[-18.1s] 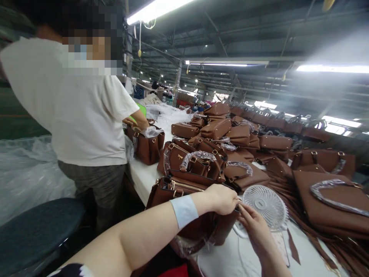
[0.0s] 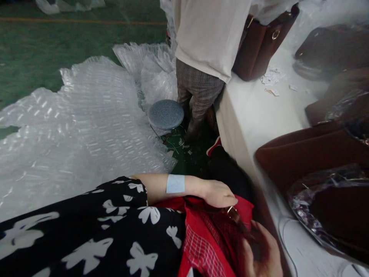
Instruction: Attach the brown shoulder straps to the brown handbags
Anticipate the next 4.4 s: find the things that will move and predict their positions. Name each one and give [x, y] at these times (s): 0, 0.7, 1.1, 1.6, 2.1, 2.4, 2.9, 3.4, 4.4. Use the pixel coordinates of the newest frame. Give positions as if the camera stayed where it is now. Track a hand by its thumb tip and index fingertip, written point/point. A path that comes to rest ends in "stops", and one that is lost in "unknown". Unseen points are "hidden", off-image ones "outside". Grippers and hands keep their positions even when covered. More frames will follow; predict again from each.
brown leather shoulder strap: [236, 219] [234, 198] [234, 195] [227, 185] [225, 181] [227, 181] [226, 177] [225, 177] [228, 191]
left hand: [235, 204]/[225, 211] [236, 191]/[229, 194] [228, 186]/[229, 187] [222, 168]/[229, 166] [218, 161]/[222, 160] [218, 154]/[221, 161] [214, 143]/[214, 147] [209, 144]/[203, 144] [206, 159]/[210, 160]
right hand: [241, 238]/[251, 225] [246, 201]/[240, 197] [241, 201]/[240, 207] [234, 201]/[234, 205] [239, 201]/[236, 194] [242, 200]/[239, 192] [248, 202]/[243, 192] [255, 205]/[247, 195] [251, 213]/[247, 213]

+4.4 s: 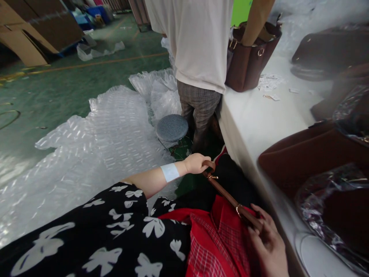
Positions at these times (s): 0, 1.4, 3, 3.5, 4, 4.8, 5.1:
brown leather shoulder strap: [232, 200] [237, 217] [241, 216] [256, 226] [237, 217] [225, 220] [234, 228]
left hand: [208, 167]/[212, 168] [210, 204]/[206, 186] [208, 187]/[206, 183] [242, 232]/[232, 232] [219, 210]/[219, 214] [203, 190]/[204, 193] [212, 198]/[216, 204]
right hand: [257, 224]/[254, 225] [265, 230]/[278, 226] [276, 226]/[276, 246] unknown

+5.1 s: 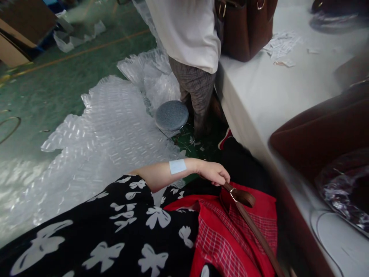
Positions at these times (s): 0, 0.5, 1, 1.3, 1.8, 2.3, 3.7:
brown leather shoulder strap: [245, 212] [249, 205] [251, 201] [247, 200] [249, 197] [249, 197] [253, 201]
left hand: [220, 184]/[224, 189] [235, 201]/[240, 206] [228, 189]/[233, 196] [219, 186]/[222, 191] [216, 182]/[214, 175] [224, 189]/[217, 190] [238, 202]/[227, 201]

